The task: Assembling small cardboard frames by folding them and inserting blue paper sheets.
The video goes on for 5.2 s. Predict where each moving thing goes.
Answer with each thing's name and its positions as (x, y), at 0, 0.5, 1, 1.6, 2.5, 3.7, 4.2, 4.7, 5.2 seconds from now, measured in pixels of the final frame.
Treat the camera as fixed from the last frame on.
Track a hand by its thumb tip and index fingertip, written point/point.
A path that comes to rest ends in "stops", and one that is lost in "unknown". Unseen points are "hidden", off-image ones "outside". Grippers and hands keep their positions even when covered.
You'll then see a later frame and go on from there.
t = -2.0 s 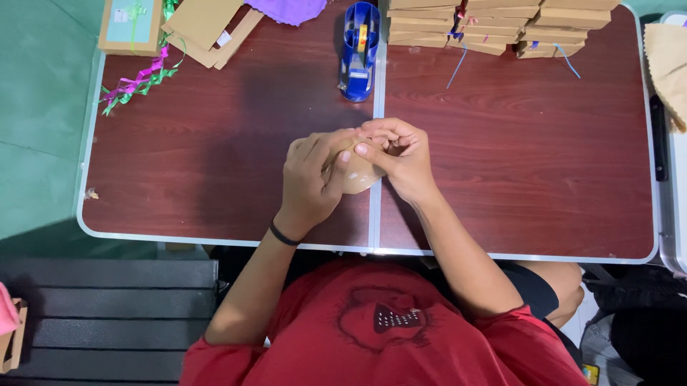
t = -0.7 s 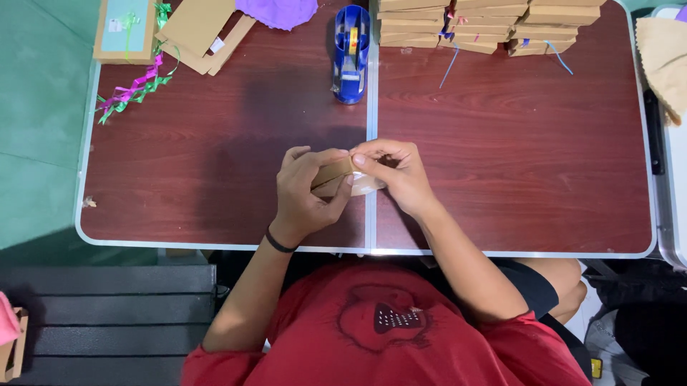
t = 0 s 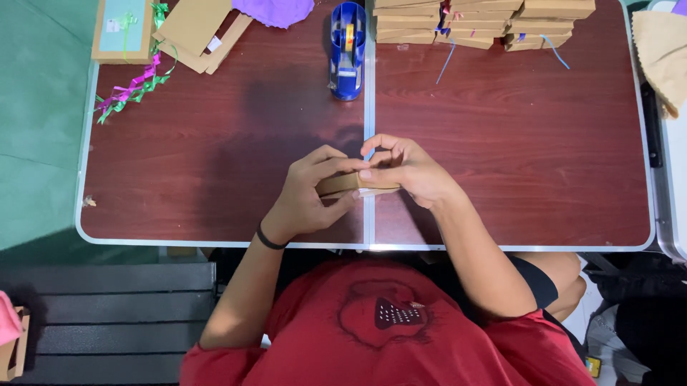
cardboard box with blue window: (354, 183) (366, 178) (390, 172) (404, 176) (382, 172) (417, 169) (422, 172) (423, 169) (418, 165)
left hand: (359, 188)/(364, 167) (367, 184)/(363, 166) (383, 185)/(383, 162) (385, 170)/(389, 163) (355, 140)/(354, 137) (373, 161)/(367, 160) (374, 161)/(378, 164) (380, 170)/(364, 163) (343, 133)/(331, 145)
right hand: (359, 176)/(360, 156) (373, 188)/(375, 158) (418, 171)/(428, 140) (423, 170)/(428, 161) (404, 183)/(398, 162) (445, 170)/(459, 150) (449, 174)/(466, 156) (450, 168)/(467, 154) (403, 185)/(410, 166)

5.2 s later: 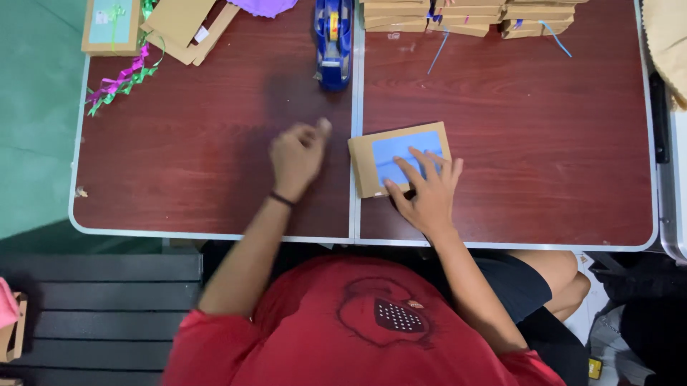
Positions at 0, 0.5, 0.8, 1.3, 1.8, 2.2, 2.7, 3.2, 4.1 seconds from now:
cardboard box with blue window: (401, 159) (434, 145) (443, 139) stops
small white label: (201, 34) (201, 34) (201, 34) (210, 39) (215, 60) (214, 63) hidden hidden (215, 55)
left hand: (326, 125)/(316, 138) (226, 48)/(210, 39) (234, 50)/(214, 45) (236, 51)/(213, 46) (205, 57)/(208, 50) (215, 60)/(213, 53) (205, 56)/(211, 56) (208, 65)/(207, 62) (214, 57)/(211, 55)
right hand: (387, 179)/(394, 159) (406, 191)/(402, 170) (395, 176)/(411, 157) (404, 173)/(413, 162) (404, 173)/(412, 164) (404, 175)/(414, 165) (404, 174)/(413, 165) (405, 174)/(414, 163) (404, 178)/(408, 168)

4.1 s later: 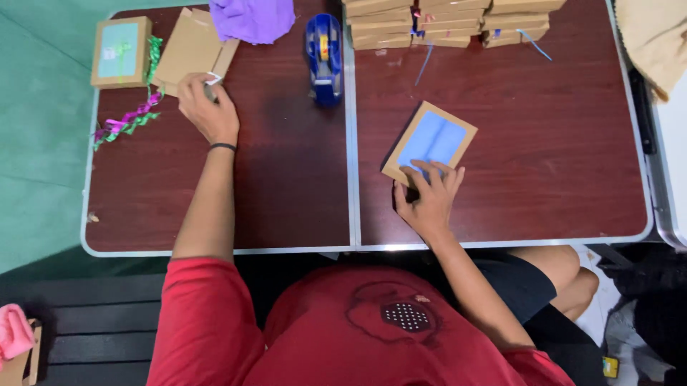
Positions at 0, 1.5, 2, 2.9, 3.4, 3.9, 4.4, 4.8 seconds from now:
cardboard box with blue window: (430, 146) (433, 133) (429, 133) (421, 136) (421, 143) (405, 130) (407, 138) (407, 136)
small white label: (213, 78) (425, 183) (426, 186) (449, 182) (455, 185) (419, 184) (414, 184) (414, 182)
left hand: (212, 80)/(209, 79) (400, 170)/(407, 157) (403, 173)/(411, 164) (392, 169)/(404, 167) (400, 180)/(407, 169) (398, 173)/(397, 163) (399, 178)/(400, 169) (400, 178)/(398, 170)
right hand: (397, 181)/(401, 172) (428, 184)/(428, 178) (430, 188)/(431, 181) (456, 181)/(452, 176) (459, 184)/(456, 179) (420, 189)/(424, 176) (418, 181)/(417, 173) (417, 180)/(415, 168)

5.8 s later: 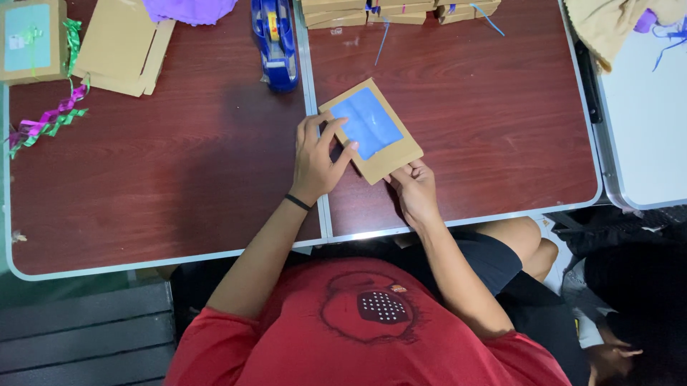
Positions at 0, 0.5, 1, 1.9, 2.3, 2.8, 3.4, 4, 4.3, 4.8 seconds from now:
cardboard box with blue window: (370, 129) (371, 127) (373, 129) (393, 131) stops
small white label: (385, 165) (386, 158) (387, 150) (409, 151) (405, 153) (402, 152) (402, 149) stops
left hand: (356, 143)/(346, 119) (364, 150)/(346, 121) (369, 159)/(347, 124) (362, 147)/(344, 126) (360, 145)/(342, 129) stops
right hand: (386, 166)/(389, 154) (409, 170)/(403, 164) (387, 153)/(389, 148) (414, 151)/(415, 147) (407, 151)/(414, 149) (405, 148)/(413, 147) (406, 144)/(413, 143) stops

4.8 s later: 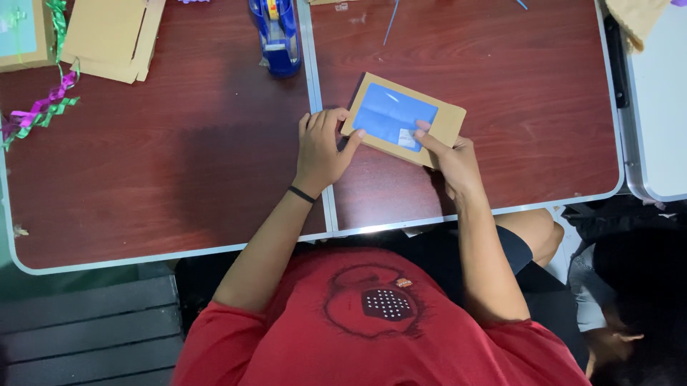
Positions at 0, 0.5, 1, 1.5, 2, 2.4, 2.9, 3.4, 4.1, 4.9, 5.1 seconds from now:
cardboard box with blue window: (401, 119) (402, 120) (401, 121) (403, 126) (399, 137) stops
small white label: (408, 138) (407, 140) (407, 143) (403, 148) (390, 157) (390, 155) (385, 157) (391, 152) (388, 154) (392, 149) (394, 148)
left hand: (363, 132)/(346, 118) (364, 132)/(348, 118) (363, 132)/(348, 118) (360, 128)/(349, 116) (353, 124)/(349, 114) stops
right hand: (415, 128)/(420, 130) (418, 125)/(421, 136) (419, 131)/(420, 139) (423, 142)/(420, 161) (385, 192)/(400, 166) (383, 184)/(401, 171) (389, 182)/(391, 166) (390, 179)/(400, 160) (395, 182)/(407, 183) (397, 177)/(391, 156) (394, 178)/(391, 153)

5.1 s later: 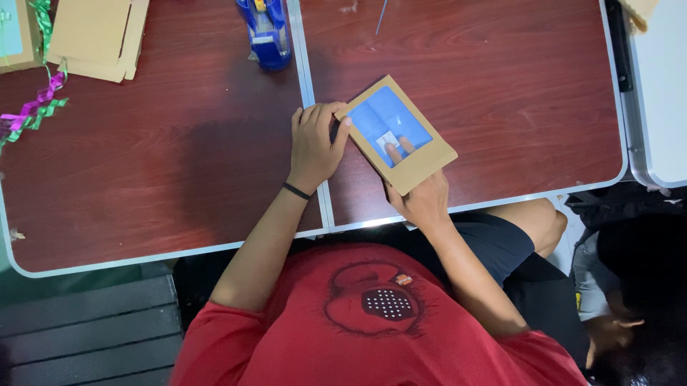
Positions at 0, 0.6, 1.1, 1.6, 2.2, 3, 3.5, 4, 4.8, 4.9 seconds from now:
cardboard box with blue window: (393, 133) (395, 130) (396, 129) (394, 131) (391, 124) (402, 120) (400, 160) (397, 162) (401, 167) (402, 168)
small white label: (388, 142) (387, 139) (387, 140) (385, 142) (385, 139) (392, 124) hidden hidden hidden hidden
left hand: (347, 119)/(345, 108) (349, 119)/(345, 107) (351, 119)/(345, 108) (341, 114)/(333, 108) (387, 164)/(385, 142) (394, 171)/(400, 158) (358, 149)/(365, 139) (384, 170)/(393, 162) (394, 173)/(402, 169) (404, 175)/(412, 169)
right hand: (389, 173)/(385, 147) (385, 171)/(387, 154) (389, 169)/(391, 152) (385, 177)/(406, 177) (423, 162)/(423, 141) (431, 149)/(441, 122) (418, 150)/(421, 132) (420, 151)/(408, 141) (424, 161)/(404, 159) (425, 158)/(405, 160)

